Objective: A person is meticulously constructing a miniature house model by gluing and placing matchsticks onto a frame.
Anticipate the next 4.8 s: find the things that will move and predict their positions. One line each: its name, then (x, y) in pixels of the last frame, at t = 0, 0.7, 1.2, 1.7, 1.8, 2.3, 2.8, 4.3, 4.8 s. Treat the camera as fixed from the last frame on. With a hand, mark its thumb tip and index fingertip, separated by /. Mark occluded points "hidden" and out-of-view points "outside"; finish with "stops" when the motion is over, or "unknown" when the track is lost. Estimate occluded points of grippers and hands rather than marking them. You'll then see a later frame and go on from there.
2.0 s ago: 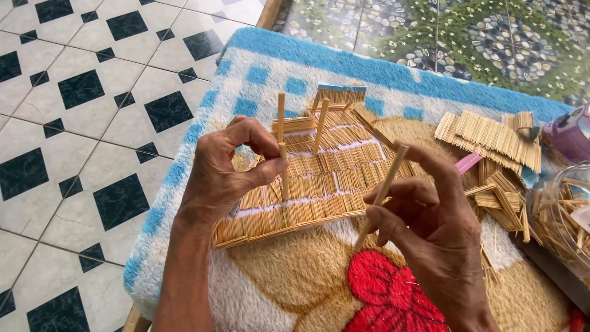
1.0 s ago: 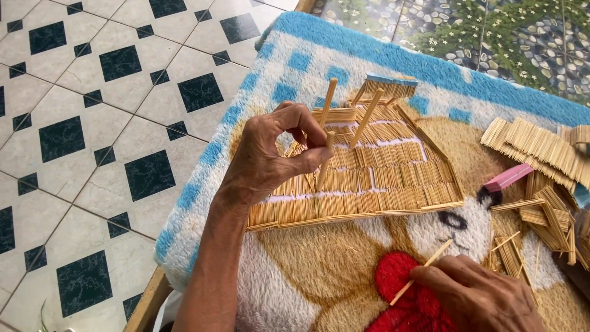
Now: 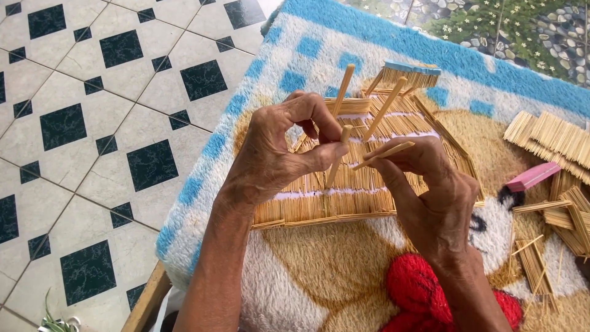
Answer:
thin flat wooden stick: (383, 155) (373, 167) (378, 168) (381, 165) (385, 163) (402, 158) (391, 166) (393, 168) (390, 171)
right hand: (376, 164)/(382, 156) (368, 173)/(375, 159) (371, 175)/(378, 162) (371, 173)/(383, 166) (373, 172)/(389, 161) (389, 170)/(403, 160) (380, 180)/(395, 167) (382, 179)/(397, 164) (374, 195)/(385, 182)

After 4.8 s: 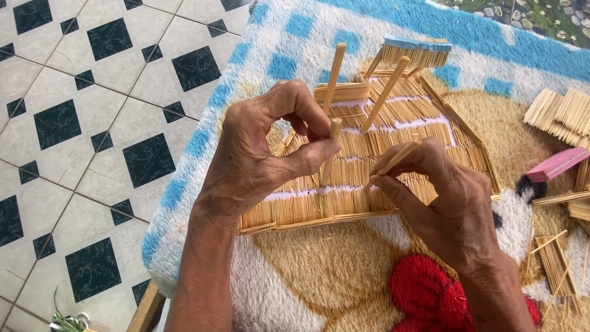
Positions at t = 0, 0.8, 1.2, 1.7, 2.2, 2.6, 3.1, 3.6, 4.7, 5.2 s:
thin flat wooden stick: (393, 163) (400, 167) (404, 166) (393, 169) (381, 167) (405, 153) (397, 155) (403, 153) (405, 151) (395, 155)
thick wooden post: (329, 159) (329, 158) (328, 157) (330, 156) (336, 165) (335, 163) (335, 163) (330, 163) (338, 176) (344, 173)
left hand: (335, 152)/(322, 138) (336, 151)/(322, 137) (336, 151)/(323, 136) (337, 149)/(323, 136) (338, 158)/(330, 139) (341, 159)/(334, 141) (341, 157)/(333, 143) (336, 160)/(331, 143) (343, 182)/(347, 162) (345, 178)/(347, 157)
right hand: (375, 190)/(387, 176) (375, 187)/(391, 172) (375, 187)/(388, 171) (372, 187)/(380, 177) (372, 186)/(377, 177) (384, 174)/(396, 162) (378, 179)/(389, 166) (382, 175)/(393, 160) (386, 175)/(398, 162) (383, 180)/(389, 167)

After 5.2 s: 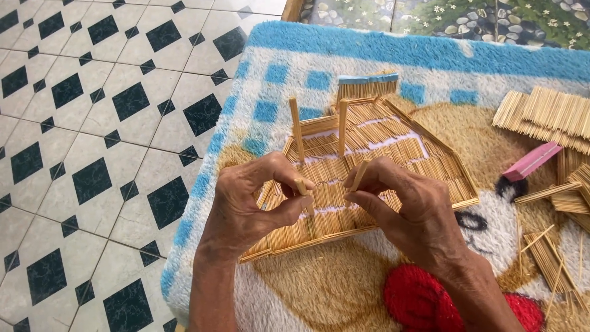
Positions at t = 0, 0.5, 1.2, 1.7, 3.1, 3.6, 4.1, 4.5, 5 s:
thin flat wooden stick: (358, 179) (356, 183) (357, 181) (355, 188) (345, 192) (368, 180) (357, 185) (357, 197) (357, 199)
thick wooden post: (306, 203) (301, 203) (294, 201) (291, 202) (290, 202) (294, 202) (295, 203) (293, 202) (290, 201)
left hand: (311, 206)/(304, 190) (308, 203)/(298, 190) (302, 202)/(292, 190) (300, 204)/(287, 193) (298, 206)/(286, 191) (302, 208)/(289, 195) stops
right hand: (351, 203)/(352, 190) (347, 206)/(350, 195) (345, 207)/(348, 192) (342, 207)/(343, 196) (338, 209)/(337, 196) (350, 198)/(354, 190) (346, 206)/(348, 198) (344, 211)/(347, 203) (339, 207)/(347, 201)

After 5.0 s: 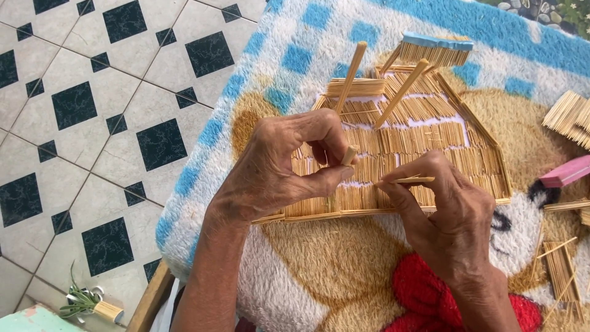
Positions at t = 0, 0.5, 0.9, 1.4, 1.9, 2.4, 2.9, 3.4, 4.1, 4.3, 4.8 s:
thin flat wooden stick: (407, 181) (403, 178) (404, 174) (406, 172) (405, 173) (439, 173) (377, 205) (360, 195) (370, 185) (376, 184) (370, 189)
thick wooden post: (342, 172) (345, 174) (349, 171) (346, 176) (346, 179) (346, 169) (339, 158) (324, 155) stops
left hand: (350, 179)/(343, 165) (355, 178)/(348, 163) (360, 184)/(356, 170) (356, 183)/(347, 174) (354, 183)/(348, 175) (355, 170)/(346, 169) (349, 167)/(334, 158) (338, 165)/(319, 160) (336, 167)/(314, 162) stops
right hand: (381, 186)/(396, 181) (384, 186)/(395, 180) (384, 188)/(395, 179) (386, 184)/(399, 177) (384, 185)/(397, 178) (397, 188)/(418, 173) (347, 200)/(351, 195) (339, 184)/(342, 185) (337, 181)/(350, 183) (344, 178)/(357, 180) (344, 176)/(353, 184)

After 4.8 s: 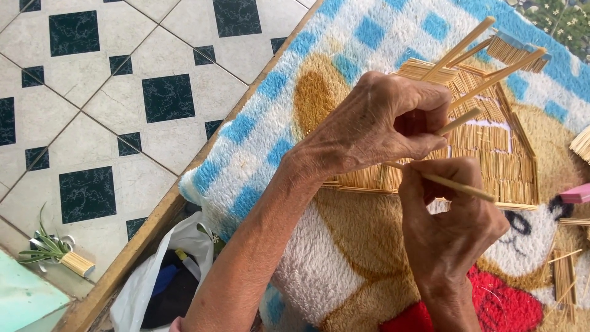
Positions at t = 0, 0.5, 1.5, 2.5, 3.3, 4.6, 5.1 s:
thin flat wooden stick: (440, 181) (453, 180) (429, 185) (453, 182) (445, 188) (460, 179) (512, 179)
left hand: (439, 149)/(429, 138) (443, 149)/(429, 138) (443, 149)/(434, 136) (446, 151)/(438, 139) (443, 148)/(435, 138) (442, 149)/(437, 139) (449, 148)/(442, 141)
right hand: (411, 165)/(425, 172) (414, 168)/(432, 174) (405, 174)/(416, 178) (414, 167)/(434, 174) (410, 174)/(427, 178) (421, 174)/(439, 176) (476, 175)/(490, 176)

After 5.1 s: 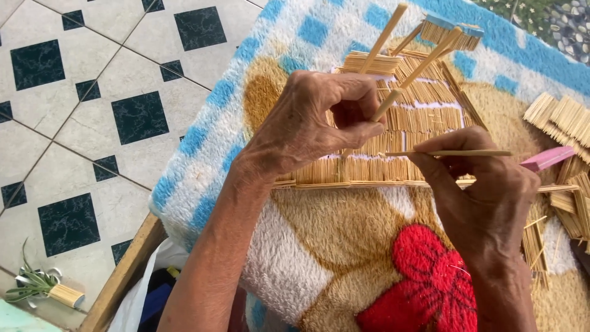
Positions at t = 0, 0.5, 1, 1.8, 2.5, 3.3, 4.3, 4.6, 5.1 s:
thin flat wooden stick: (447, 153) (435, 157) (421, 144) (415, 144) (415, 145) (413, 139) (417, 140) (408, 141) (404, 140)
thick wooden post: (372, 123) (373, 123) (373, 122) (371, 131) (372, 135) (357, 141) (364, 144) stops
left hand: (379, 132)/(368, 127) (381, 134)/(371, 127) (381, 133)/(371, 126) (375, 134)/(372, 132) (376, 144)/(376, 132) (366, 158)/(355, 151) (368, 154)/(361, 151) stops
right hand: (417, 154)/(427, 153) (406, 160)/(409, 159) (399, 153)/(400, 152) (397, 159)/(399, 150) (399, 163)/(399, 154) (400, 156)/(403, 150) (398, 160)/(404, 153) stops

